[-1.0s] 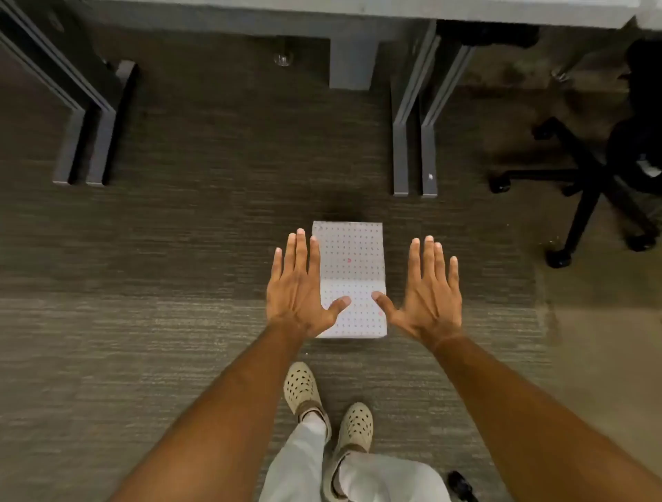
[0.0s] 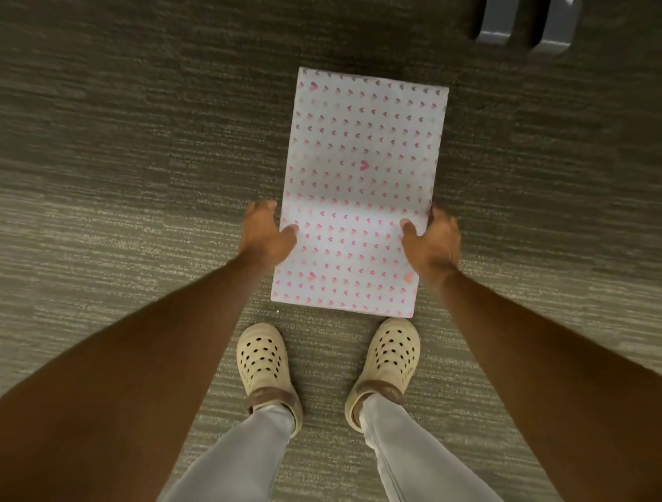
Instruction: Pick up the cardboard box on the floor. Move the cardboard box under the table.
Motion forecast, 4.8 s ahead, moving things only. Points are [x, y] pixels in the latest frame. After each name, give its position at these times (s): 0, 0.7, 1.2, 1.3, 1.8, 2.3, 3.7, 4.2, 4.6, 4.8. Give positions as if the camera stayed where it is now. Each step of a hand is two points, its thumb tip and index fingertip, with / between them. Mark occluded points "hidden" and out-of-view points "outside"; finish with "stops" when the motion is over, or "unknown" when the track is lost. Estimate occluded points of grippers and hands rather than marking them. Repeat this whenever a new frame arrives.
white box with pink hearts: [359, 194] [363, 188] [380, 138] [381, 125] [374, 121] [373, 124] outside outside outside outside
left hand: [296, 227]/[276, 207] [293, 203]/[293, 191] [305, 149]/[303, 136] [309, 131]/[308, 120] [308, 117]/[308, 126] [312, 122]/[306, 118] outside outside outside outside
right hand: [403, 218]/[425, 209] [414, 212]/[419, 210] [427, 172]/[432, 172] [426, 163]/[430, 163] [434, 140]/[430, 145] [431, 144]/[431, 147] outside outside outside outside

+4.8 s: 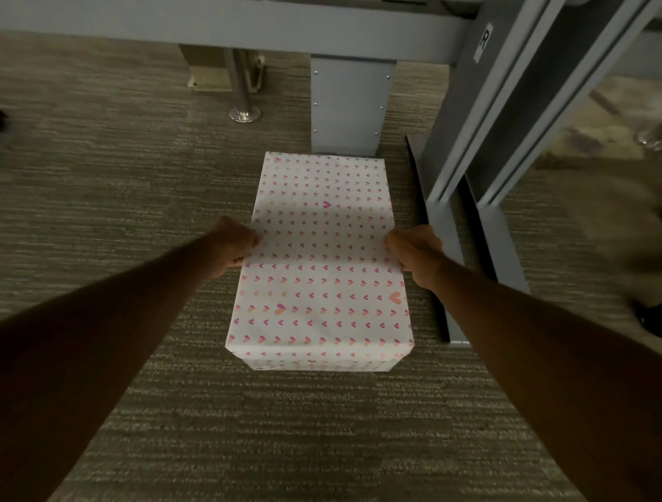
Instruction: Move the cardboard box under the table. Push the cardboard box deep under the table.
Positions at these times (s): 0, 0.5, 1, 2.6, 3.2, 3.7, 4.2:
white box with pink hearts: [323, 238] [323, 239] [323, 239] [341, 229] [389, 218] [392, 220] [398, 223]
left hand: [260, 235]/[250, 235] [292, 233]/[254, 188] [309, 232]/[274, 158] [280, 235]/[280, 236] unknown
right hand: [386, 235]/[396, 238] [370, 236]/[401, 213] [360, 233]/[401, 175] [390, 242]/[398, 242] [434, 227]/[441, 229] [437, 230]/[443, 231] [422, 255]/[469, 219]

